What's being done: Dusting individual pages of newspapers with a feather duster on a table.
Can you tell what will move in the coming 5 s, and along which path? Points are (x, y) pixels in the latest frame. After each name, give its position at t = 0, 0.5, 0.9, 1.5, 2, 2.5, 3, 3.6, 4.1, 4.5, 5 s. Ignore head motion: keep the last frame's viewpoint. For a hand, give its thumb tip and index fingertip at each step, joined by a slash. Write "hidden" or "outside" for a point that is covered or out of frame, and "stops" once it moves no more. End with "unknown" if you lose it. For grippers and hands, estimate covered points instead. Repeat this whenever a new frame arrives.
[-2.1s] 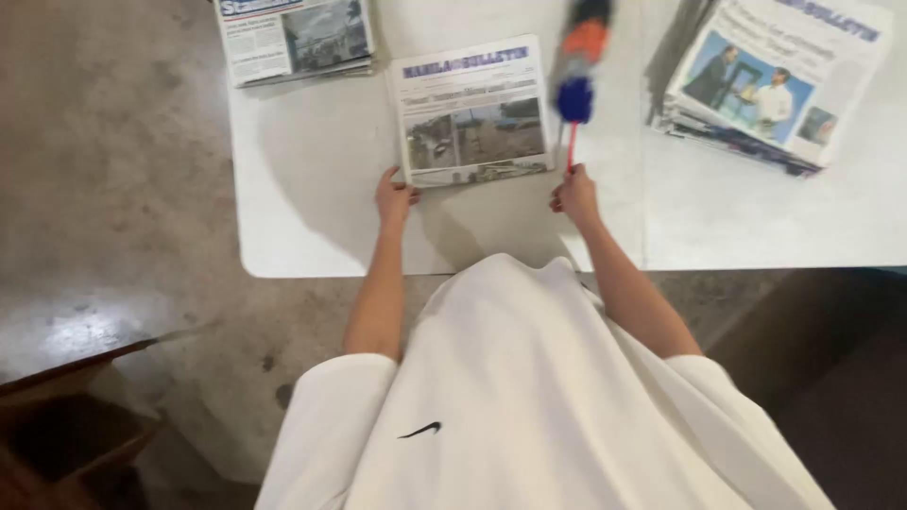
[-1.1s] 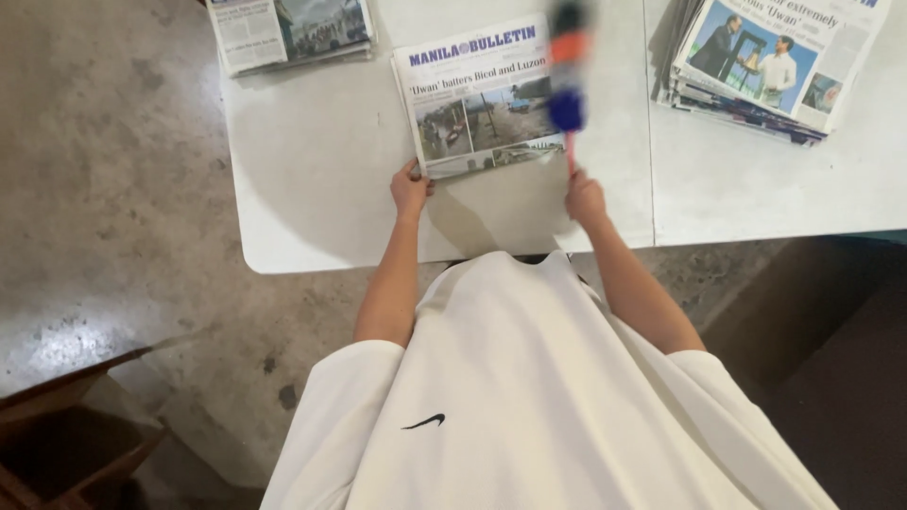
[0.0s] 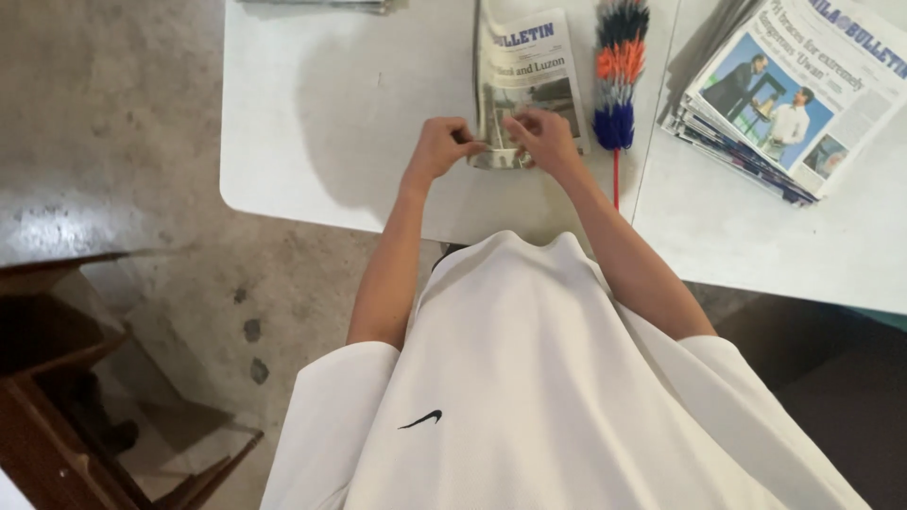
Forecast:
multicolored feather duster: (616, 99) (616, 99) (616, 99) (616, 99) (691, 39) (610, 32) (669, 49) (578, 104) (749, 36) (790, 22) (833, 25)
Manila Bulletin newspaper with flood photos: (524, 85) (514, 74) (535, 87) (494, 83) (521, 53) (533, 45) (534, 49) (534, 47) (543, 34) stops
left hand: (484, 151)/(471, 147) (472, 123)/(458, 123) (509, 112)/(508, 86) (406, 113)/(406, 108) (448, 120)/(442, 92) (460, 126)/(450, 90) (452, 134)/(445, 102) (450, 137)/(450, 108) (567, 177)/(576, 148) (572, 172)/(580, 157) (561, 139)/(563, 137)
right hand: (503, 121)/(511, 126) (515, 106)/(515, 100) (588, 39)/(582, 30) (648, 98)/(664, 81) (643, 170)/(636, 169) (609, 153)/(608, 163) (640, 186)/(643, 172) (631, 172)/(632, 168) (679, 156)/(672, 169) (689, 150)/(677, 166) (700, 154)/(685, 169)

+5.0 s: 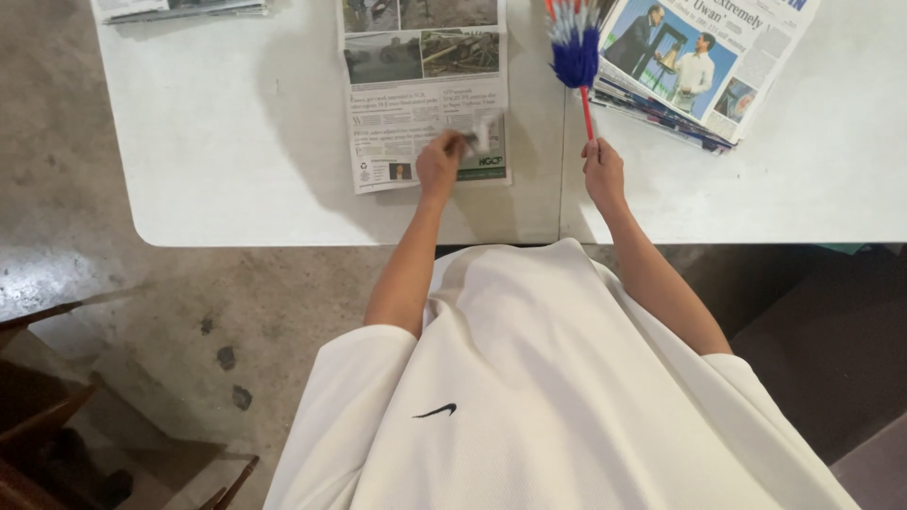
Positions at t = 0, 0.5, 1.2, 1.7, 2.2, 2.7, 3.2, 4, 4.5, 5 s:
multicolored feather duster: (572, 34) (485, 49) (460, 32) (469, 38) (413, 25) (374, 29) (359, 64) (530, 105) (454, 62) (480, 47)
Manila Bulletin newspaper with flood photos: (424, 40) (365, 71) (348, 67) (362, 67) (384, 78) (387, 73) (384, 74) (372, 65) (403, 46) (396, 49)
left hand: (463, 143)/(465, 141) (306, 144)/(304, 141) (237, 165)/(242, 180) (259, 194)/(261, 200) (279, 201)/(284, 210) (290, 202)/(288, 211) (288, 208)/(284, 214) (404, 160)/(391, 119) (444, 174)/(470, 165) (467, 187)/(470, 150)
right hand: (593, 141)/(584, 158) (524, 143)/(526, 161) (517, 111)/(528, 125) (509, 145)/(511, 137) (453, 118)/(462, 120) (452, 109)/(449, 105) (446, 124)/(453, 123) (555, 196)/(557, 207) (544, 135)/(543, 135) (556, 109)/(565, 120)

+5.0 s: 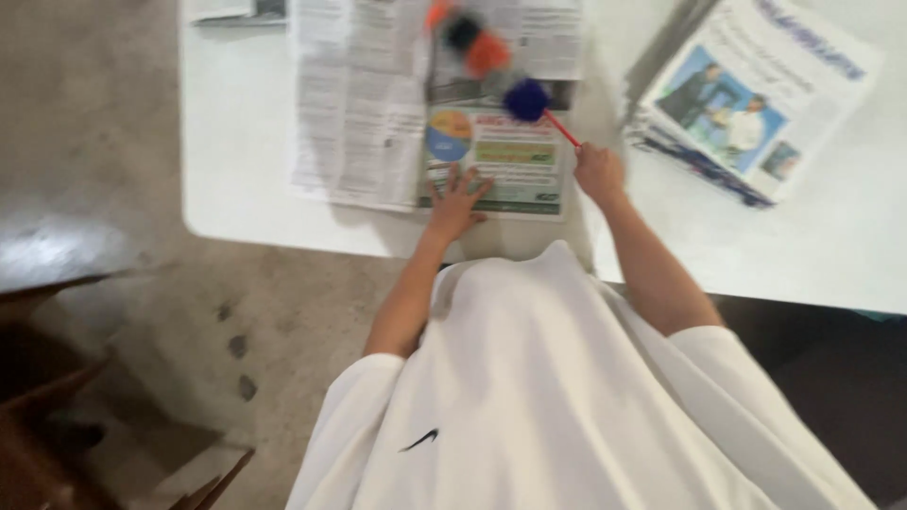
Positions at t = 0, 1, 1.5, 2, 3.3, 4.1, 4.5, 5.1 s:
multicolored feather duster: (510, 82) (585, 83) (623, 42) (534, 102) (433, 106) (557, 36) (614, 57) (512, 136)
Manila Bulletin newspaper with flood photos: (428, 79) (424, 61) (421, 73) (423, 84) (474, 103) (451, 103) (440, 95) (418, 96)
left hand: (484, 218)/(491, 182) (509, 177)/(515, 155) (418, 150)/(426, 141) (328, 185)/(344, 171) (350, 211)/(355, 214) (330, 204)/(298, 207) (465, 173)/(459, 155) (389, 135)/(437, 122)
right hand: (579, 150)/(588, 160) (626, 176)/(626, 188) (615, 161)/(598, 180) (579, 190)/(580, 202) (524, 148)/(534, 147) (570, 142)/(569, 138) (592, 159)/(586, 161) (575, 213)/(578, 215)

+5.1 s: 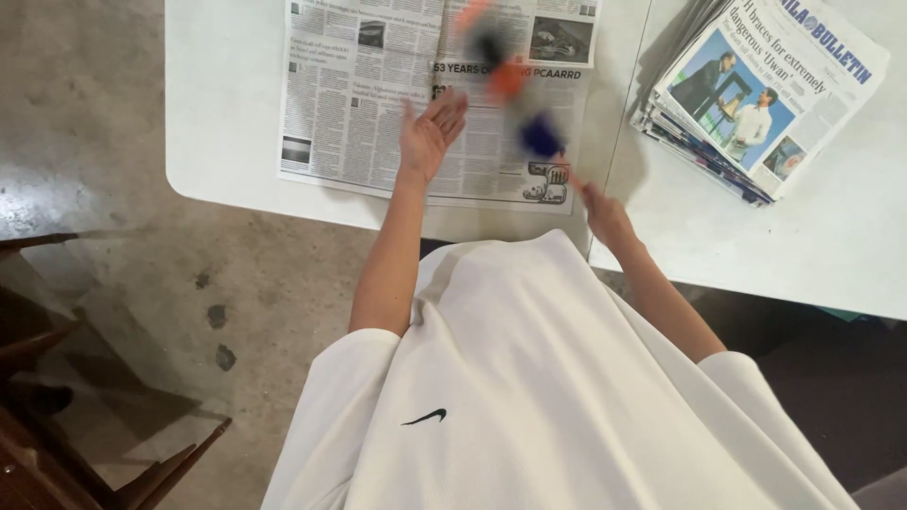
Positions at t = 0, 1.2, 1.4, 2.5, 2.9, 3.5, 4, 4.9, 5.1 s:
multicolored feather duster: (526, 112) (639, 53) (649, 56) (642, 56) (562, 43) (489, 111) (566, 49) (509, 24) (448, 48)
Manila Bulletin newspaper with flood photos: (435, 60) (432, 45) (435, 47) (433, 50) (415, 75) (419, 85) (454, 87) (476, 86) (472, 87)
left hand: (401, 99)/(452, 90) (545, 172)/(533, 180) (558, 182)/(540, 184) (535, 164)/(535, 157) (383, 118)/(381, 115) (262, 162)/(265, 172) (308, 180)/(307, 187) (324, 187)/(322, 190) (323, 189)/(321, 191)
right hand: (584, 194)/(586, 197) (643, 168)/(628, 183) (647, 172)/(631, 186) (633, 172)/(619, 183) (574, 157)/(563, 170) (543, 187)/(552, 195) (569, 148)/(569, 154) (550, 124)/(553, 132) (521, 135)/(525, 139)

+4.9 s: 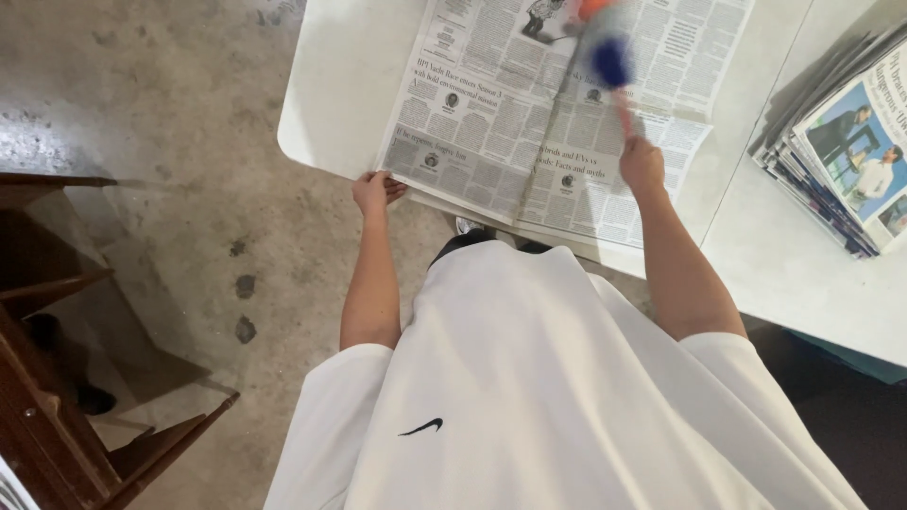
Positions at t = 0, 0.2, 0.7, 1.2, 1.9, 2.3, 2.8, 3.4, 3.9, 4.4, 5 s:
multicolored feather duster: (604, 35) (538, 51) (574, 61) (717, 64) (708, 142) (721, 51) (771, 43) (812, 69) (809, 64) (754, 47) (641, 64)
Manila Bulletin newspaper with flood photos: (558, 93) (556, 94) (548, 97) (554, 94) (589, 50) (579, 56) (583, 42) (594, 25) (609, 25) (599, 53) (587, 60)
left hand: (386, 173)/(383, 175) (385, 174)/(383, 176) (401, 157)/(384, 142) (547, 211)/(574, 178) (581, 169)/(581, 132) (567, 171)/(575, 136) (591, 174)/(603, 165) (670, 188)/(675, 176) (677, 159)/(672, 157) (499, 109)/(501, 104) (411, 113)/(421, 124)
right hand: (627, 143)/(626, 152) (596, 150)/(597, 155) (621, 178)/(620, 166) (690, 174)/(675, 185) (733, 244)/(741, 236) (730, 155)/(723, 161) (744, 159)/(742, 158) (782, 192)/(775, 192) (775, 191)/(767, 191) (719, 170)/(706, 173) (659, 179)/(653, 179)

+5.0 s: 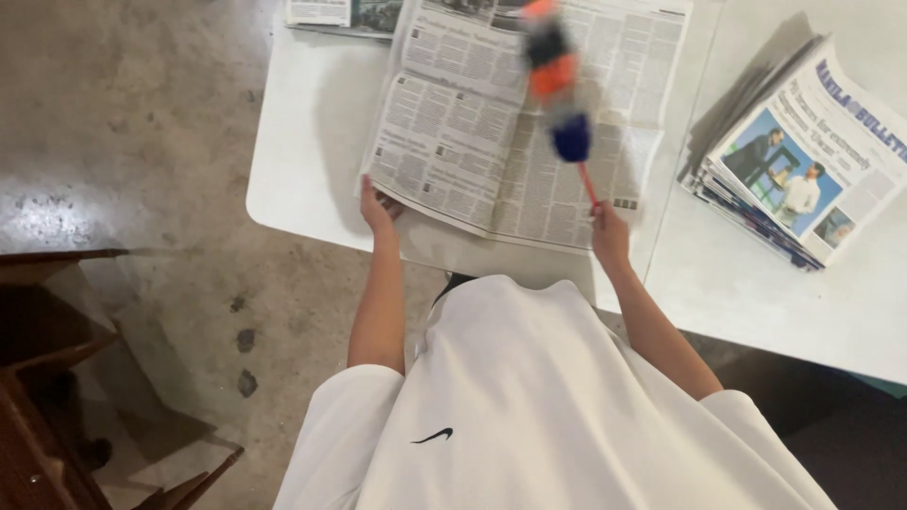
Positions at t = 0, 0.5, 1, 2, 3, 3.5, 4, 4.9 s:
multicolored feather duster: (564, 112) (533, 87) (561, 59) (638, 105) (699, 146) (706, 94) (737, 127) (615, 125)
Manila Bulletin newspaper with flood photos: (520, 111) (524, 115) (520, 127) (499, 116) (521, 111) (532, 113) (537, 110) (530, 123)
left hand: (364, 169)/(377, 177) (383, 200)/(378, 203) (373, 207)/(371, 210) (476, 208)/(478, 166) (504, 194)/(493, 154) (606, 252)/(625, 225) (613, 231)/(621, 227) (445, 189)/(440, 174)
right hand: (596, 212)/(591, 212) (590, 180)/(588, 171) (610, 152)/(609, 151) (637, 204)/(635, 211) (717, 243)/(716, 245) (698, 193)/(684, 201) (729, 228)/(710, 238) (630, 215)/(619, 228)

